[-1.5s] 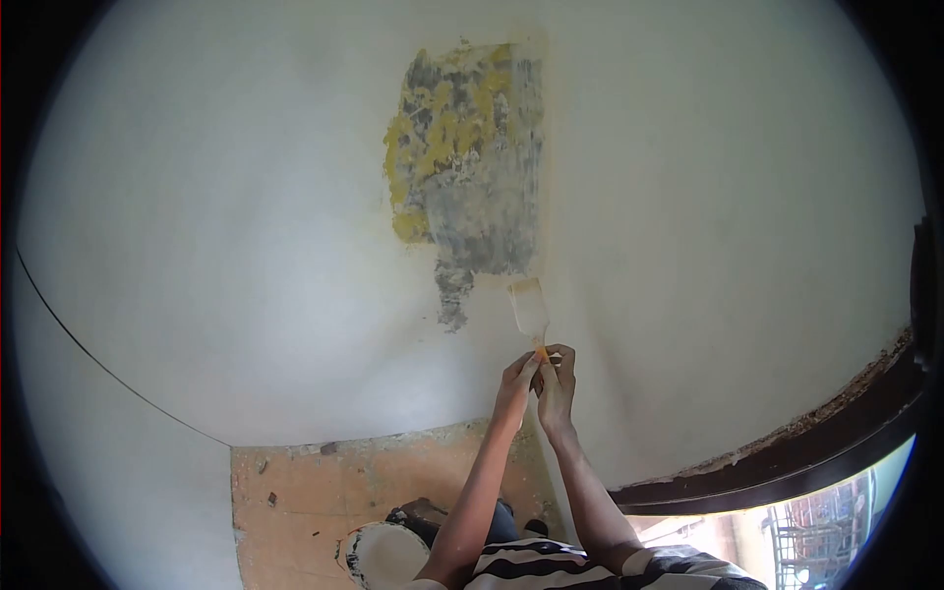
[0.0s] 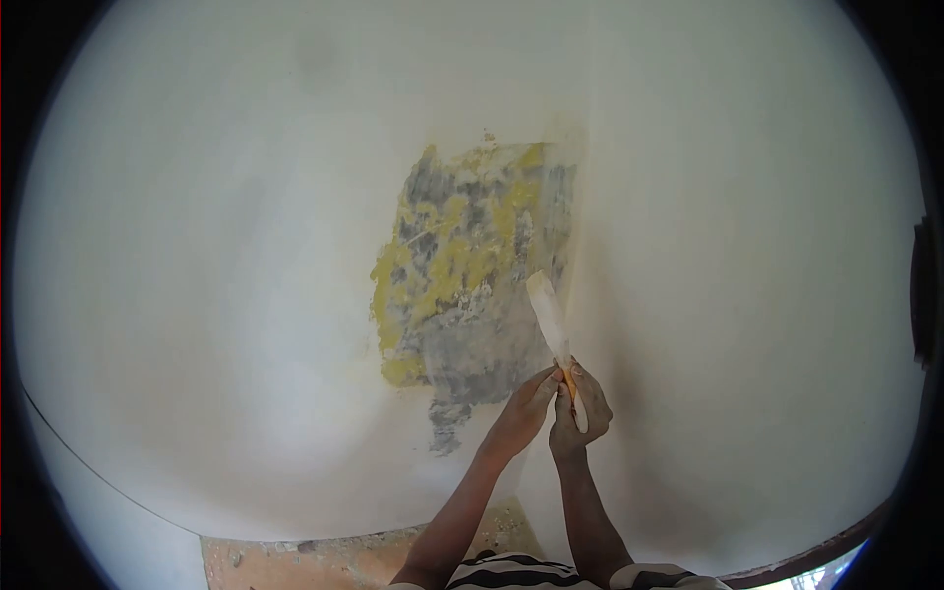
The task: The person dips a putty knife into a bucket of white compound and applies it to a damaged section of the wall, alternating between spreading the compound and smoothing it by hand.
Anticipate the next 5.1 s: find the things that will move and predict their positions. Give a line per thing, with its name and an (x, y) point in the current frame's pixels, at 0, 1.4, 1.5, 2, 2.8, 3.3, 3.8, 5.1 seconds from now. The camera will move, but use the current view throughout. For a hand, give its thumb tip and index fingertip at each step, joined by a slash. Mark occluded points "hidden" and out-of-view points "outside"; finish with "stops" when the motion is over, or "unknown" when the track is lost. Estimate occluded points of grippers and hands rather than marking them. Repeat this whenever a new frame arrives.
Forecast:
white paintbrush with orange handle: (561, 348) (521, 273) (519, 288) (531, 344) (574, 175) (549, 316) (559, 284) (555, 287)
left hand: (553, 373)/(567, 373) (406, 358)/(408, 343) (405, 357)/(407, 344) (412, 351)/(416, 344) stops
right hand: (562, 382)/(572, 365) (500, 324)/(516, 295) (499, 334)/(513, 307) (528, 375)/(526, 365) (575, 174)/(582, 169) (548, 332)/(552, 326) (563, 287)/(555, 283) (560, 308)/(554, 300)

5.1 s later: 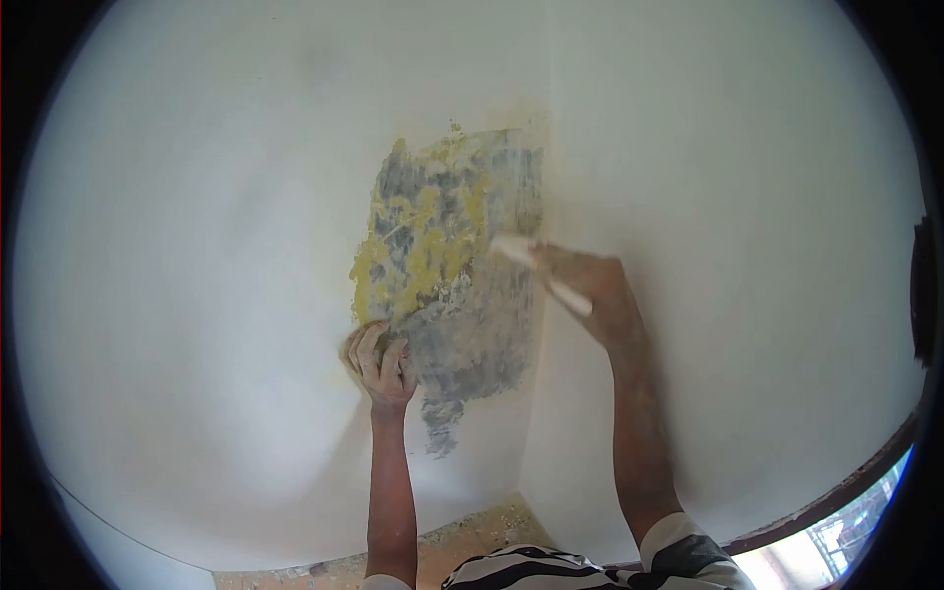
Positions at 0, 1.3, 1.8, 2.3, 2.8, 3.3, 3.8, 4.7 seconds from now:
white paintbrush with orange handle: (534, 265) (564, 176) (548, 288) (564, 295) (570, 168) (556, 194) (551, 160) (563, 117)
left hand: (397, 349)/(401, 340) (394, 351)/(400, 342) (395, 354)/(402, 342) (393, 352)/(400, 343) (397, 351)/(401, 342) (394, 355)/(401, 344) (378, 313)/(378, 299) (380, 302)/(386, 289)
right hand: (541, 286)/(534, 278) (570, 196)/(563, 192) (547, 323)/(546, 306) (561, 303)/(558, 300) (568, 177)/(563, 167) (559, 205)/(553, 193) (547, 177)/(538, 158) (562, 122)/(556, 110)

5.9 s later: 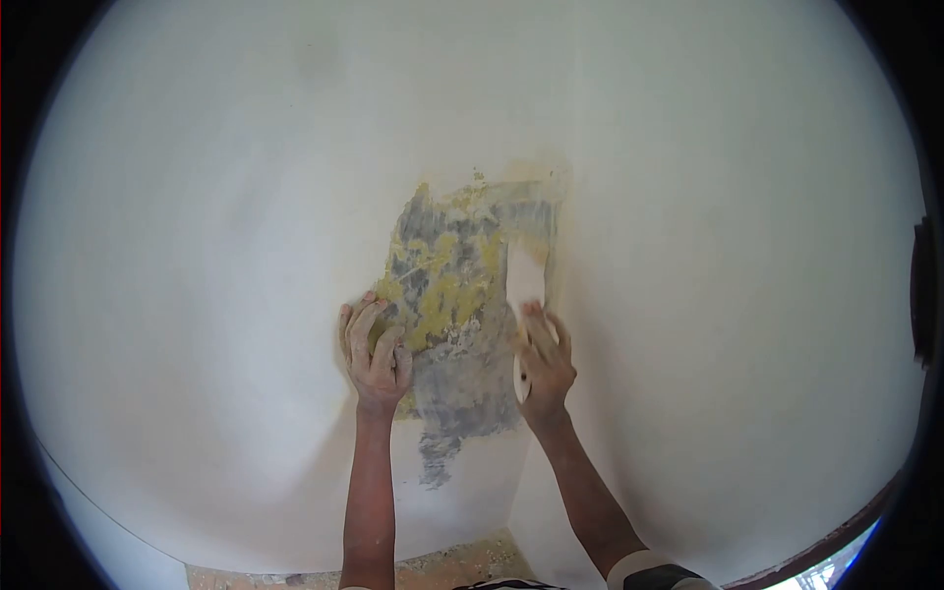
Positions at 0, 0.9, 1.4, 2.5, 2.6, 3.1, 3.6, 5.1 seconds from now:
white paintbrush with orange handle: (525, 313) (588, 223) (532, 380) (568, 241) (578, 200) (546, 274) (493, 272) (469, 352)
right hand: (516, 349)/(510, 340) (593, 246)/(582, 226) (525, 408)/(522, 398) (571, 216)/(569, 221) (582, 181)/(575, 182) (560, 285)/(546, 261) (500, 249)/(506, 230) (466, 397)/(460, 383)

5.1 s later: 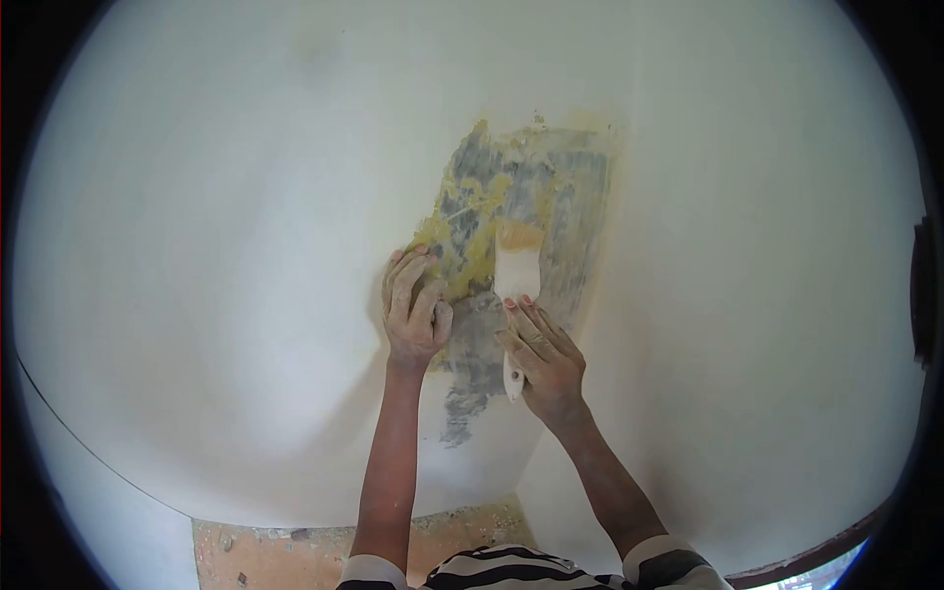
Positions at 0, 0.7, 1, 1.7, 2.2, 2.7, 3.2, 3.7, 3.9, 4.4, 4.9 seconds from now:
white paintbrush with orange handle: (516, 302) (560, 222) (595, 199) (570, 362) (583, 422) (564, 537) outside outside outside outside outside
left hand: (432, 294)/(440, 283) (429, 293)/(441, 284) (429, 293)/(440, 286) (459, 373)/(465, 365) (465, 443)/(474, 433) (494, 578)/(500, 570) outside outside outside outside outside
right hand: (509, 350)/(505, 334) (563, 237)/(556, 221) (589, 219)/(583, 201) (576, 368)/(580, 360) (609, 426)/(600, 415) (605, 534)/(585, 533) outside outside outside outside outside

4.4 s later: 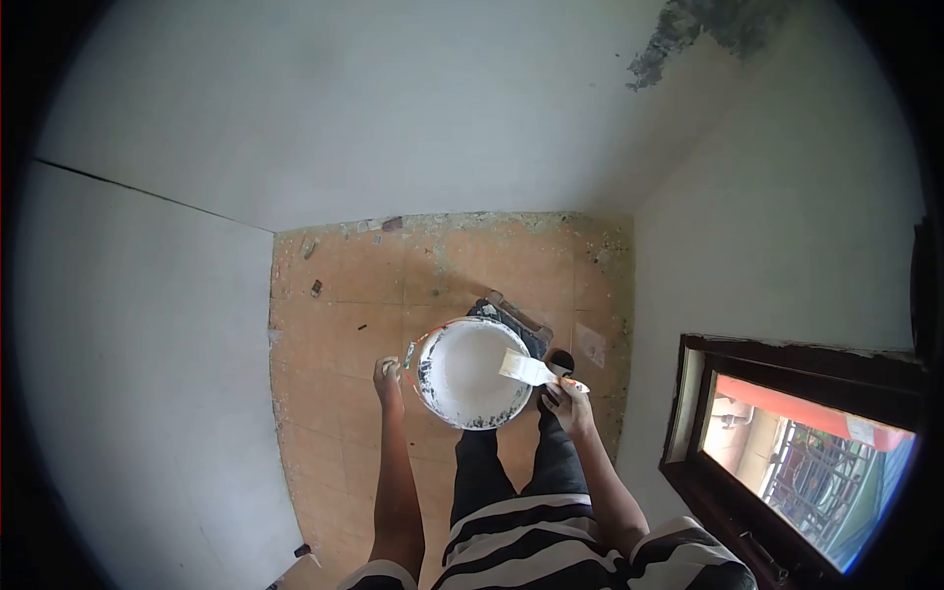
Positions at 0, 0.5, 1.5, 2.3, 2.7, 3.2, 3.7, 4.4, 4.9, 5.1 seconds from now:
white paintbrush with orange handle: (543, 375) (575, 366) (534, 327) (490, 230) (523, 234) (420, 259) (416, 262) (425, 277) (415, 273) (411, 262)
bucket of white compound: (475, 373) (475, 373) (467, 356) (438, 270) stops
dark plastic stool: (512, 323) (512, 323) (486, 299) (430, 221) (402, 226) stops
left hand: (394, 361)/(395, 359) (419, 336)/(430, 333) (420, 345)/(432, 343) (394, 274)/(403, 268) (348, 266)/(349, 263) (378, 255)/(367, 242) stops
right hand: (564, 382)/(558, 380) (587, 381)/(582, 371) (550, 354)/(550, 352) (500, 244)/(501, 245) (546, 238)/(534, 235) (420, 263)/(421, 259) (416, 267)/(415, 260) (426, 273)/(425, 274) (410, 273)/(413, 271) (409, 266)/(412, 264)

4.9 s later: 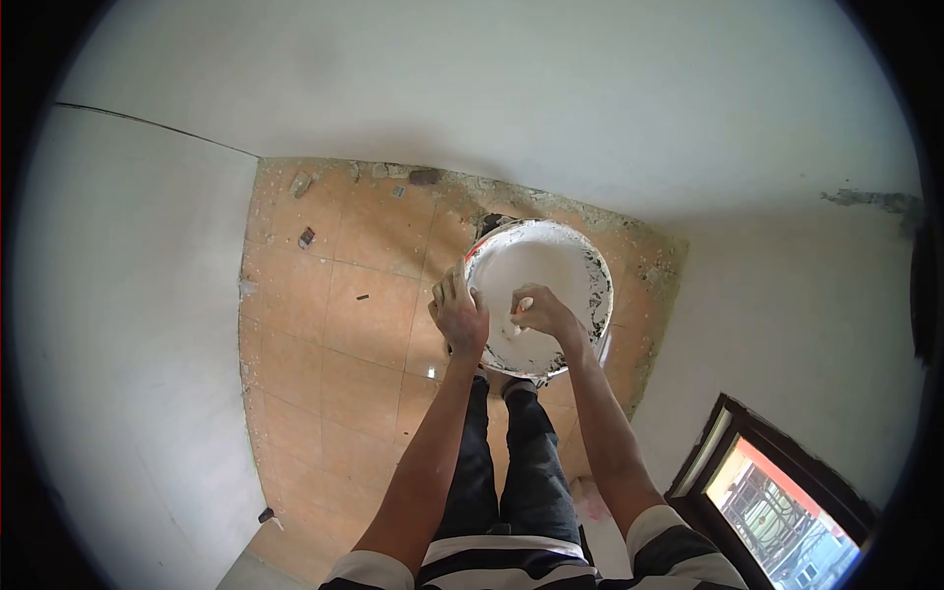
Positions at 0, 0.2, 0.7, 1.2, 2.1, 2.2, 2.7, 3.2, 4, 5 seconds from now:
white paintbrush with orange handle: (521, 314) (526, 305) (536, 317) (552, 298) (868, 391) (892, 377) hidden hidden hidden hidden
left hand: (473, 291)/(458, 260) (473, 291)/(458, 259) (474, 290)/(459, 261) (475, 294)/(459, 263) (835, 307)/(831, 279) (871, 295)/(867, 274) unknown
right hand: (514, 314)/(517, 310) (522, 311)/(527, 308) (533, 311)/(537, 311) (554, 290)/(553, 296) (868, 408)/(865, 398) (890, 393)/(890, 383) unknown

